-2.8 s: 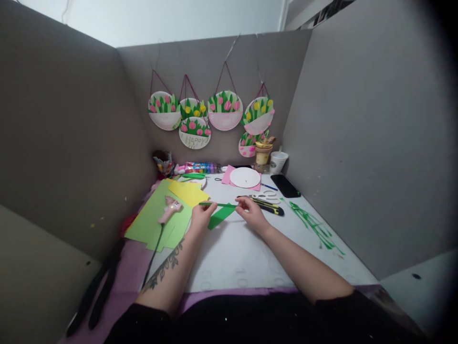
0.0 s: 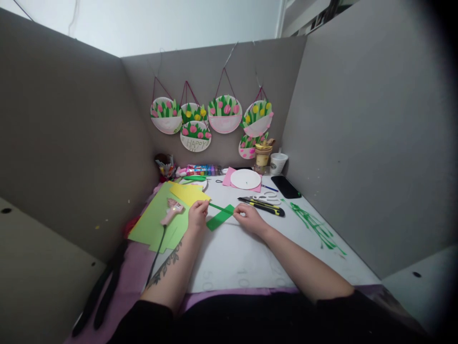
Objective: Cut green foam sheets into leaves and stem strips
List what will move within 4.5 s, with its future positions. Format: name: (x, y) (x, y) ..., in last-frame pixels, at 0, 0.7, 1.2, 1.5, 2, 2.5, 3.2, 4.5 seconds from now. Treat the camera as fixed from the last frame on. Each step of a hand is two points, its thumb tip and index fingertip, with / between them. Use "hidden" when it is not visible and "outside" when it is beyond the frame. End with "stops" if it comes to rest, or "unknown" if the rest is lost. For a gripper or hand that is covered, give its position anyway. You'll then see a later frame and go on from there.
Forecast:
narrow green foam strip: (222, 209) (222, 210) (226, 213) (216, 207) (220, 209) (223, 209) (219, 207) (206, 202)
left hand: (209, 201)/(205, 208) (230, 214)/(228, 216) (233, 215)/(230, 218) (223, 207)/(220, 212) (225, 208)/(219, 215) (207, 199)/(203, 205) (231, 213)/(227, 219) (219, 205)/(217, 212)
right hand: (235, 214)/(236, 218) (234, 216)/(234, 219) (233, 218)/(232, 221) (237, 213)/(237, 216) (235, 214)/(237, 217) (237, 213)/(239, 216) (233, 215)/(235, 218) (270, 201)/(268, 195)

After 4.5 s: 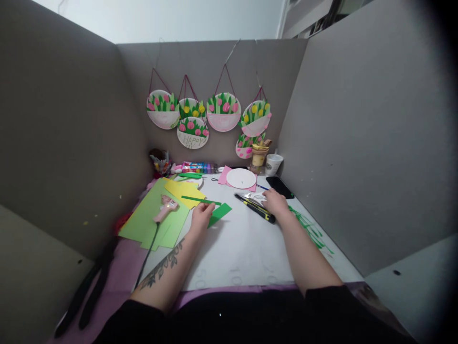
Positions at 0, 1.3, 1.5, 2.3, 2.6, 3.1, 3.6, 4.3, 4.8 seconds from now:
narrow green foam strip: (201, 200) (186, 197) (187, 197) (190, 199) (190, 198) (190, 197) (190, 194) (192, 193) (194, 193)
white-handled scissors: (258, 198) (222, 214) stops
left hand: (214, 204)/(211, 210) (201, 199)/(201, 205) (203, 200)/(203, 206) stops
right hand: (264, 200)/(262, 195) (226, 231)/(224, 229) (226, 231)/(224, 230) (223, 231)/(224, 229) (222, 231)/(225, 229) (223, 229)/(227, 228) (225, 228)/(229, 227) (228, 229)/(232, 228) (229, 229)/(234, 228)

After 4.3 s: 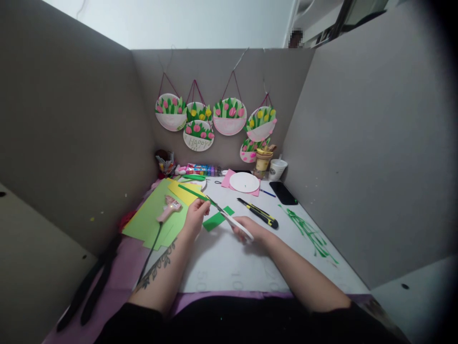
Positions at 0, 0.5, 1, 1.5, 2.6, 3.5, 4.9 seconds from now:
narrow green foam strip: (197, 194) (198, 194) (201, 194) (203, 195) (207, 199) (208, 200) (210, 203)

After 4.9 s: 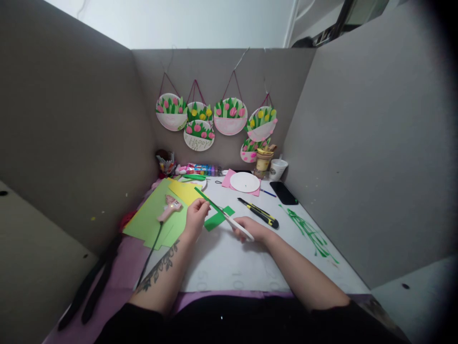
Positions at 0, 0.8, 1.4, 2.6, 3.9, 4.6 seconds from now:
narrow green foam strip: (210, 203) (210, 203) (213, 205) (216, 208) (219, 212) (220, 214)

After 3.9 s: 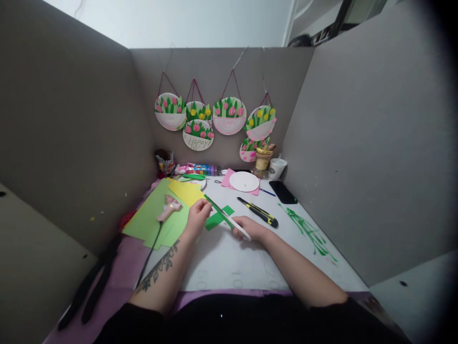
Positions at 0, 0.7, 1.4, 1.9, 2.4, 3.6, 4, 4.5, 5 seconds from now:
narrow green foam strip: (219, 211) (220, 214) (220, 217) (220, 219) (222, 221) (223, 216) stops
white-handled scissors: (228, 217) (228, 218) (229, 217) (230, 216) (245, 207) (259, 202) (264, 205) stops
left hand: (211, 205)/(209, 210) (212, 205)/(209, 211) (213, 207)/(211, 211) (213, 209)/(210, 213) (214, 208)/(211, 212) (217, 206)/(214, 211) (221, 210)/(218, 214) (224, 211)/(222, 213) (226, 216)/(223, 219)
right hand: (235, 234)/(235, 232) (235, 235)/(234, 232) (237, 234)/(236, 233) (239, 234)/(238, 232) (242, 211)/(248, 213) (257, 202)/(257, 200) (225, 222)/(222, 224) (226, 221)/(225, 225) (227, 218)/(225, 225)

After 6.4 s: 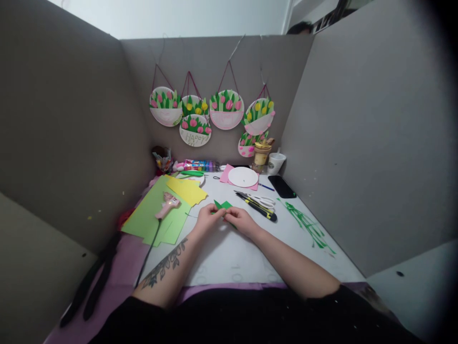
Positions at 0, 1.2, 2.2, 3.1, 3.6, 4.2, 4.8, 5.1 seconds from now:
narrow green foam strip: (224, 211) (224, 212) (221, 209) (215, 209) (221, 206) (219, 204) (219, 204) (224, 205)
left hand: (225, 210)/(219, 216) (226, 214)/(227, 215) (222, 208)/(217, 214) (208, 197)/(201, 204) (215, 202)/(209, 209) (225, 208)/(219, 217) (221, 204)/(217, 213) (216, 202)/(214, 207)
right hand: (225, 216)/(223, 218) (226, 215)/(222, 211) (224, 217)/(222, 219) (223, 220)/(222, 224) (226, 214)/(223, 205) (225, 213)/(224, 217) (230, 210)/(226, 212) (234, 206)/(231, 209)

